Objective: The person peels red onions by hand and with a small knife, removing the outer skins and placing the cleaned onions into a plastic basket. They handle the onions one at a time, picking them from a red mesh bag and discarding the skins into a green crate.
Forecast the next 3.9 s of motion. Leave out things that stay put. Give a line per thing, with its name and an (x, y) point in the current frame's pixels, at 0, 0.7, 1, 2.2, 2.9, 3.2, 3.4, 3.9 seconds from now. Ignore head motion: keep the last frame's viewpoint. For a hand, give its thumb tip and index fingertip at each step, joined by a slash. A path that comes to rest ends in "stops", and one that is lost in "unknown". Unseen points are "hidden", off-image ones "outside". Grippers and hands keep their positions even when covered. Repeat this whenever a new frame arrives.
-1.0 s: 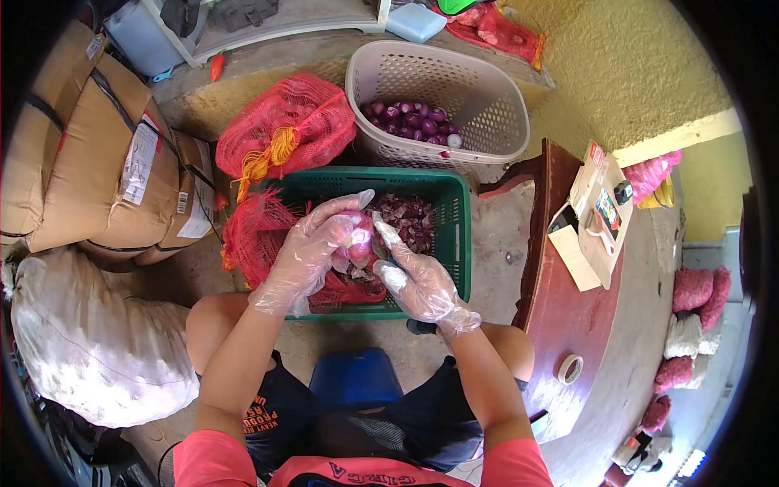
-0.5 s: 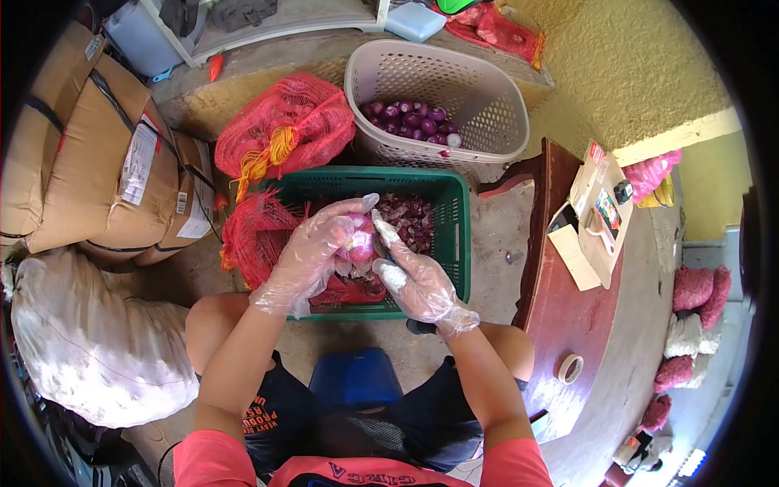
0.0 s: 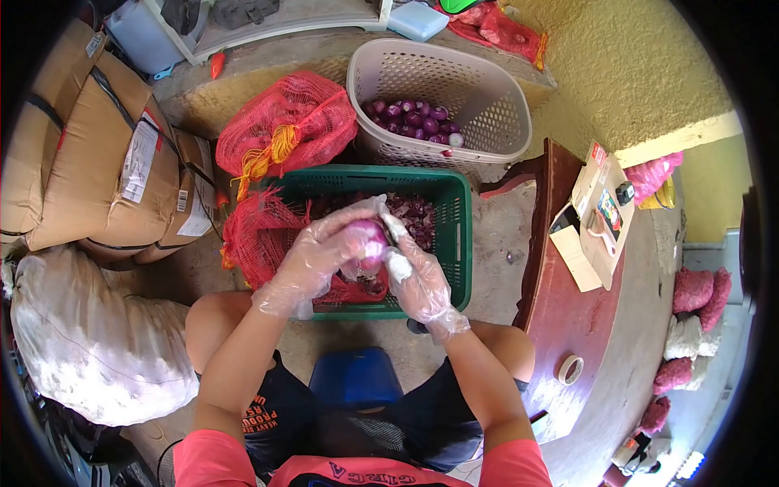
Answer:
red onion: (364, 242) (356, 229) (359, 234) (362, 237) (344, 229) (345, 240) (347, 242) (346, 247)
small blue-handled knife: (391, 239) (390, 248) (387, 246) (401, 236) (390, 253) (390, 256) (388, 258) (381, 267)
left hand: (362, 239)/(372, 216) (342, 219)/(357, 197) (351, 228)/(364, 206) (352, 234)/(365, 204) (324, 207)/(354, 201) (325, 196)/(365, 218) (326, 197)/(365, 220) (336, 205)/(381, 228)
right hand: (388, 258)/(387, 218) (382, 266)/(389, 209) (384, 267)/(384, 223) (396, 249)/(391, 214) (386, 268)/(397, 207) (384, 272)/(390, 211) (381, 273)/(385, 213) (377, 278)/(370, 226)

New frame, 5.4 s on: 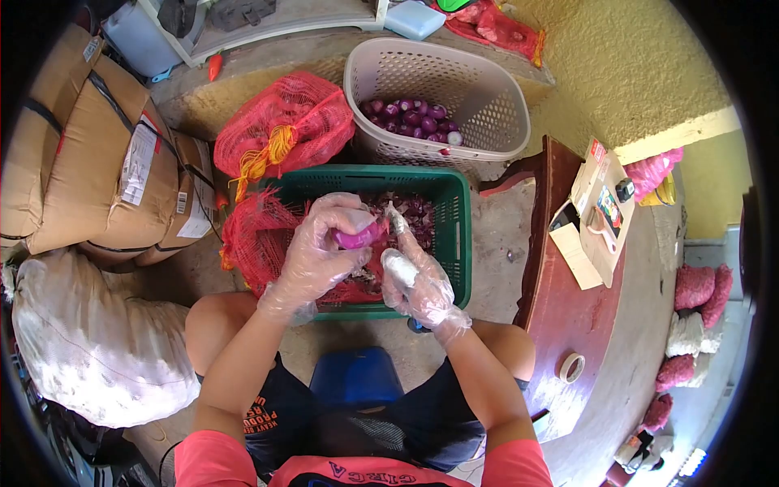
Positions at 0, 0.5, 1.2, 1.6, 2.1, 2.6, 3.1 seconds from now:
red onion: (354, 230) (349, 227) (354, 225) (355, 228) (353, 224) (359, 232) (338, 232)
small blue-handled knife: (400, 258) (408, 261) (423, 250) (426, 250) (395, 260) (390, 252) (408, 245)
left hand: (367, 255)/(353, 230) (367, 248)/(347, 229) (370, 253)/(341, 215) (346, 220)/(351, 200) (336, 207)/(352, 203) (340, 212)/(365, 206) (316, 207)/(349, 204)
right hand: (386, 261)/(391, 215) (396, 249)/(400, 213) (417, 228)/(405, 206) (420, 230)/(421, 202) (386, 276)/(405, 209) (380, 258)/(381, 220) (399, 252)/(431, 208)

